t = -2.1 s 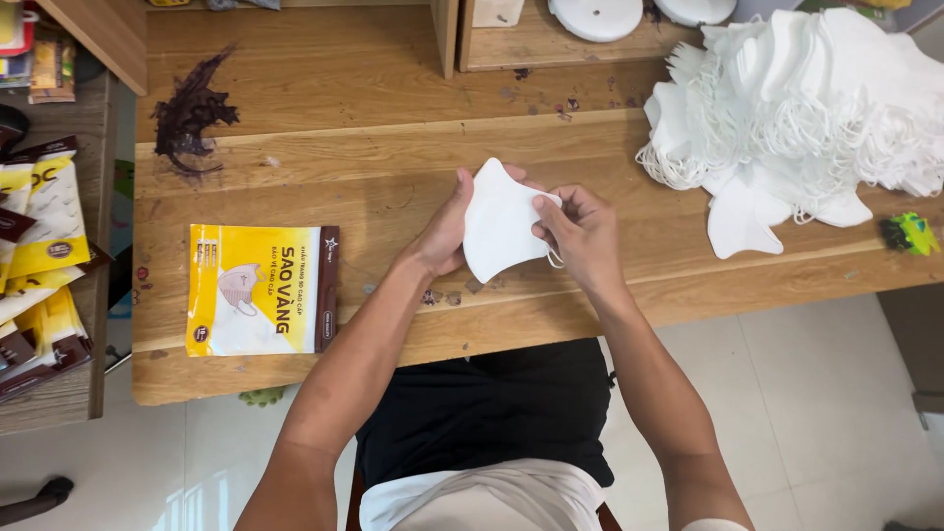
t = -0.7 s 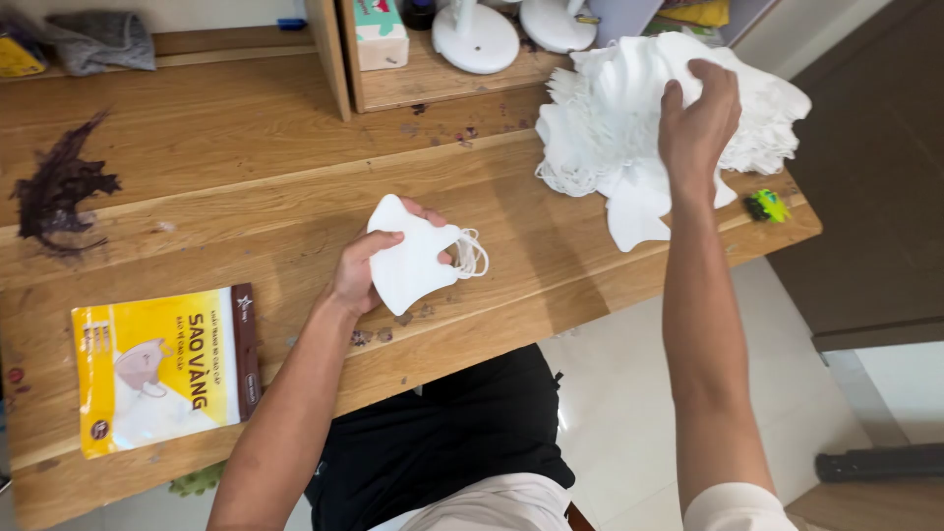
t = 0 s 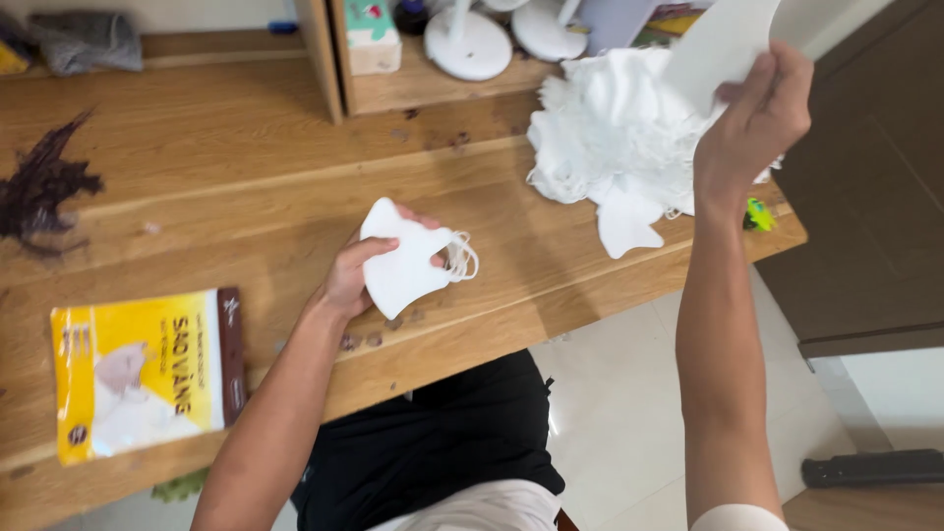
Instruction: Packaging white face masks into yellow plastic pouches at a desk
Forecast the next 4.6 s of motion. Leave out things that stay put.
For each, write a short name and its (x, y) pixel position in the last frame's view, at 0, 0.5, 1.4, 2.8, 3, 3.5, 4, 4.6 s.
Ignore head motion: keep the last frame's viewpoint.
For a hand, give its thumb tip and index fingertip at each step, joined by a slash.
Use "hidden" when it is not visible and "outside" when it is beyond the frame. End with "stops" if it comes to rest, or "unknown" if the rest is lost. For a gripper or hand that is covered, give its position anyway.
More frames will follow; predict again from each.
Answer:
stack of white face masks: (403, 258) (397, 275) (404, 264) (405, 270) (394, 266) (390, 253) (392, 254) (365, 253)
single white face mask: (723, 47) (414, 267) (404, 264) hidden hidden hidden hidden hidden
single white face mask: hidden hidden hidden hidden hidden (675, 89) (751, 75) (406, 240)
left hand: (401, 246)/(412, 222) (371, 214)/(432, 215) (408, 242)/(419, 218) (408, 278)/(423, 225) (402, 256)/(420, 219) (382, 244)/(396, 215) (385, 246)/(400, 218) (361, 210)/(407, 212)
right hand: (765, 61)/(749, 59) (442, 232)/(439, 232) (436, 230)/(431, 229) (431, 246)/(429, 232) (447, 240)/(445, 226) (649, 113)/(688, 92) (776, 66)/(753, 80) (455, 224)/(446, 227)

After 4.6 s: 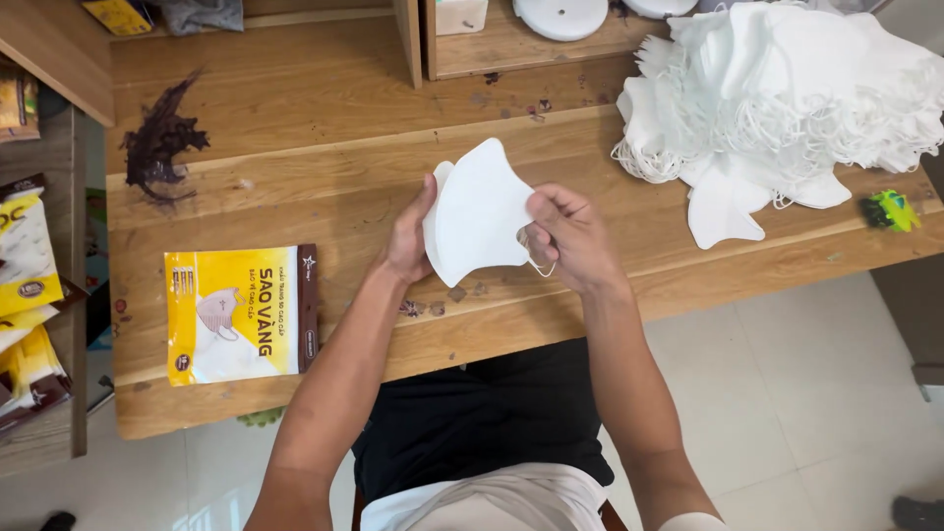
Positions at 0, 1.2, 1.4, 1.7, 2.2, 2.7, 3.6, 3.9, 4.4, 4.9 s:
stack of white face masks: (440, 221) (465, 227) (462, 225) (463, 231) (460, 224) (462, 222) (468, 223) (450, 233) (470, 232) (468, 229)
single white face mask: hidden hidden hidden hidden hidden (826, 54) (784, 66) (484, 244) (471, 232) hidden
left hand: (440, 178)/(484, 182) (454, 234)/(480, 188) (452, 232)/(477, 186) (455, 231)/(485, 191) (448, 227)/(475, 184) (450, 223)/(472, 186) (462, 217)/(479, 189) (443, 182)/(486, 182) (449, 190)/(495, 180) (455, 239)/(475, 193)
right hand: (533, 198)/(523, 200) (538, 197)/(535, 192) (530, 209)/(533, 192) (501, 224)/(504, 180) (540, 212)/(535, 194) (838, 45)/(862, 15) (872, 61)/(845, 92) (505, 217)/(510, 213) (480, 211)/(495, 208) (540, 202)/(539, 195)

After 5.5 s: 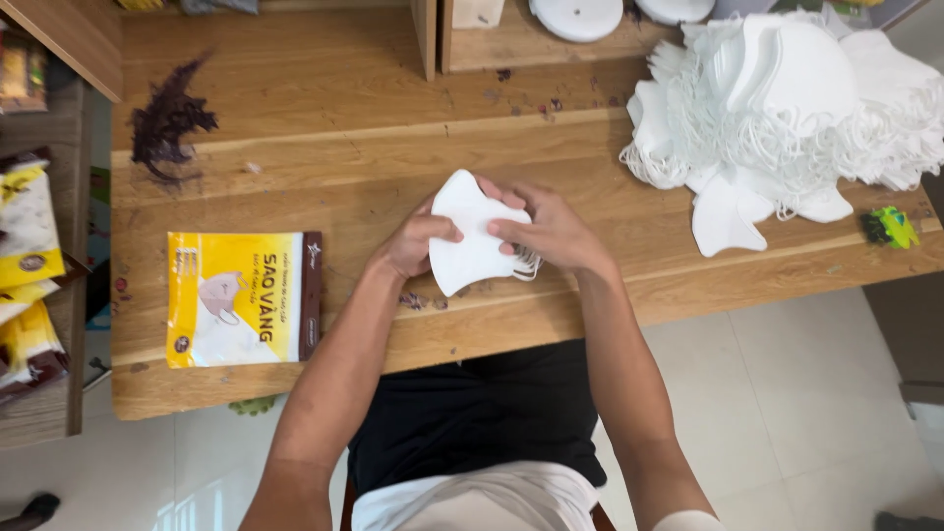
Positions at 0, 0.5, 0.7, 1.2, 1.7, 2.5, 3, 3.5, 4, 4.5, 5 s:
stack of white face masks: (472, 233) (490, 179) (484, 181) (488, 190) (485, 203) (485, 180) (487, 177) (490, 178) (487, 181) (440, 315) (437, 332)
yellow Sao Vang plastic pouch: (243, 298) (243, 298) (243, 298) (243, 298) (243, 298) (317, 265) (350, 272) (359, 269) (348, 264) (359, 267) (365, 256)
left hand: (475, 236)/(503, 181) (471, 191)/(469, 163) (470, 185)/(468, 169) (471, 203)/(472, 186) (472, 221)/(462, 186) (334, 291)/(340, 284) (330, 343)/(323, 317) (350, 320)/(353, 309) (349, 314)/(365, 302) (378, 297)/(389, 291) (398, 285)/(406, 280)
right hand: (488, 225)/(490, 200) (513, 187)/(519, 183) (502, 192)/(513, 185) (495, 200)/(510, 166) (493, 202)/(500, 192) (496, 175)/(498, 177) (501, 172)/(502, 178) (501, 177)/(503, 175) (499, 181)/(501, 178) (455, 303)/(456, 291) (445, 327)/(442, 312)

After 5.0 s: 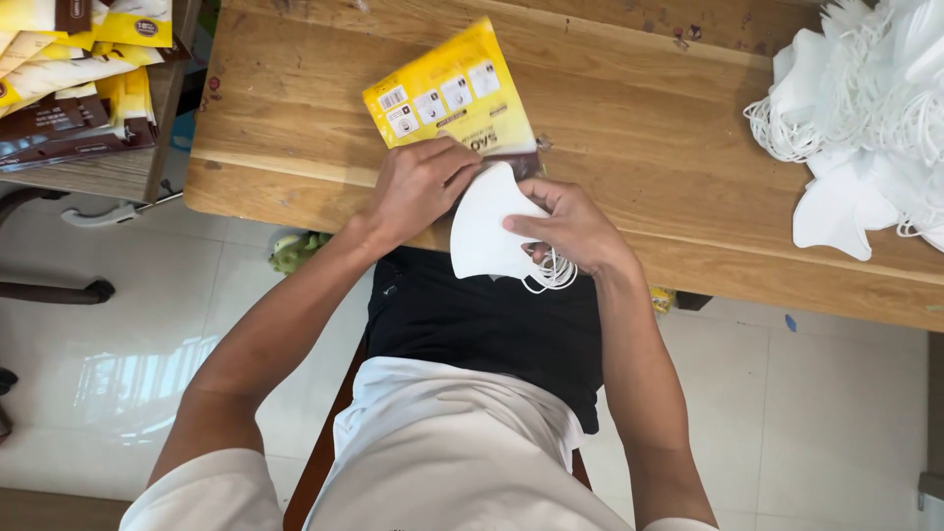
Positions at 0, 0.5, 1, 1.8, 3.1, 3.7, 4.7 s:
stack of white face masks: (494, 226) (496, 216) (497, 207) (510, 195) (522, 180) (529, 186) (523, 191)
yellow Sao Vang plastic pouch: (454, 115) (464, 110) (481, 100) (453, 99) (453, 87) (457, 87) (466, 89)
left hand: (472, 165)/(482, 161) (478, 169)/(480, 176) (487, 183)/(460, 157) (492, 161)/(469, 133) (502, 158)/(466, 128) (503, 169)/(481, 136) (505, 172)/(487, 138)
right hand: (504, 222)/(504, 208) (502, 209)/(514, 174) (506, 194)/(520, 177) (557, 199)/(626, 145) (542, 175)/(566, 156) (552, 140)/(565, 127) (548, 144)/(565, 134)

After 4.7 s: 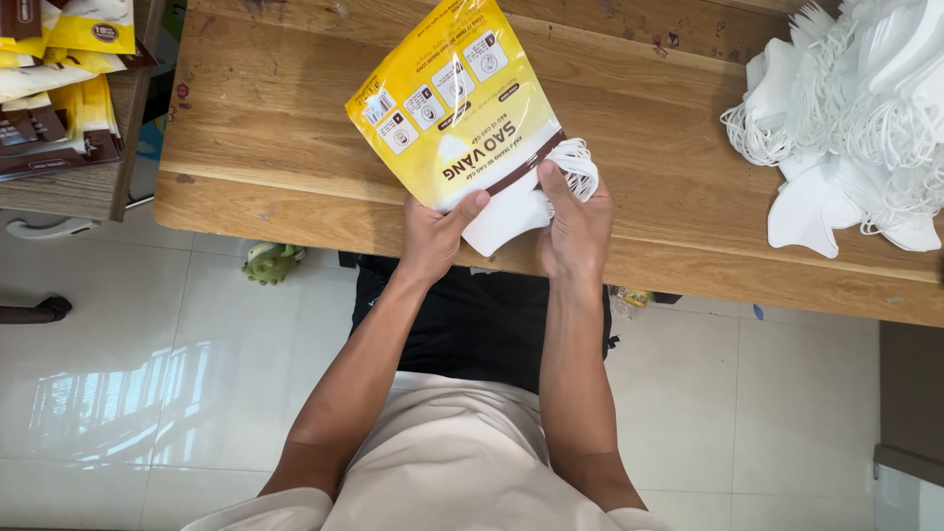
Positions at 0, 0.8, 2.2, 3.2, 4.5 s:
stack of white face masks: (512, 207) (494, 179) (511, 160) hidden hidden
yellow Sao Vang plastic pouch: (456, 108) (418, 103) (444, 103) (485, 122) (519, 134)
left hand: (494, 188)/(476, 154) (467, 165)/(440, 136) (482, 180)/(463, 143) (503, 217)/(499, 190) (509, 214)/(500, 174)
right hand: (535, 159)/(552, 147) (534, 199)/(555, 178) (493, 169)/(507, 161) (557, 156)/(579, 141) (559, 190)/(579, 161)

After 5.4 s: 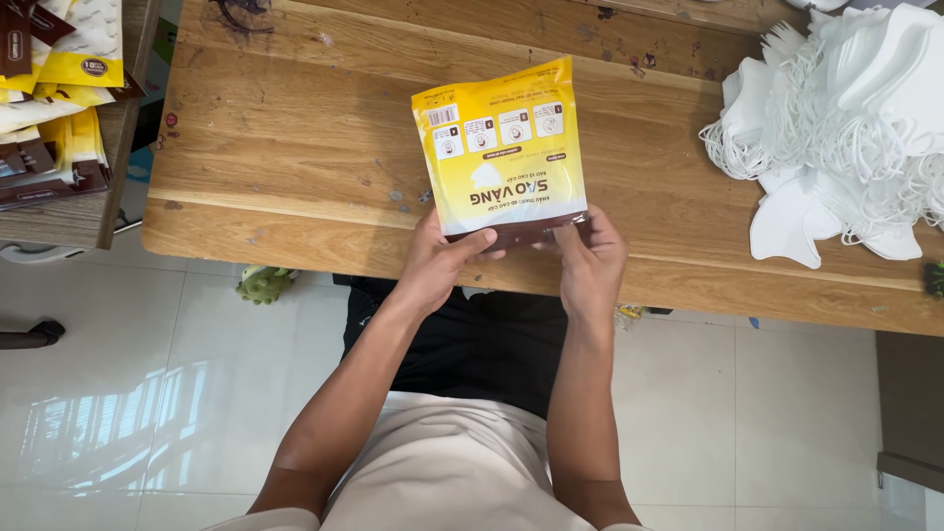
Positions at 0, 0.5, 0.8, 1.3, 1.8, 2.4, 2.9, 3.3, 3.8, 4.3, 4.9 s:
yellow Sao Vang plastic pouch: (500, 155) (502, 158) (500, 164) (501, 168) (493, 179) (495, 196) (485, 242) (491, 215) (508, 177) (503, 170) (500, 170)
left hand: (497, 235)/(484, 202) (506, 242)/(491, 212) (506, 245)/(491, 216) (496, 241)/(482, 210) (465, 235)/(454, 188) (459, 266)/(411, 159) (470, 194)/(441, 125) (481, 180)/(447, 96) (513, 138)/(469, 42) (510, 126)/(497, 48) (485, 104)/(480, 112)
right hand: (557, 218)/(561, 195) (567, 209)/(579, 212) (569, 214)/(583, 232) (560, 227)/(566, 224) (541, 252)/(540, 232) (562, 221)/(563, 211) (547, 198)/(554, 183) (514, 186)/(522, 178) (519, 140)/(534, 129) (512, 125)/(527, 121) (528, 123)/(539, 116)

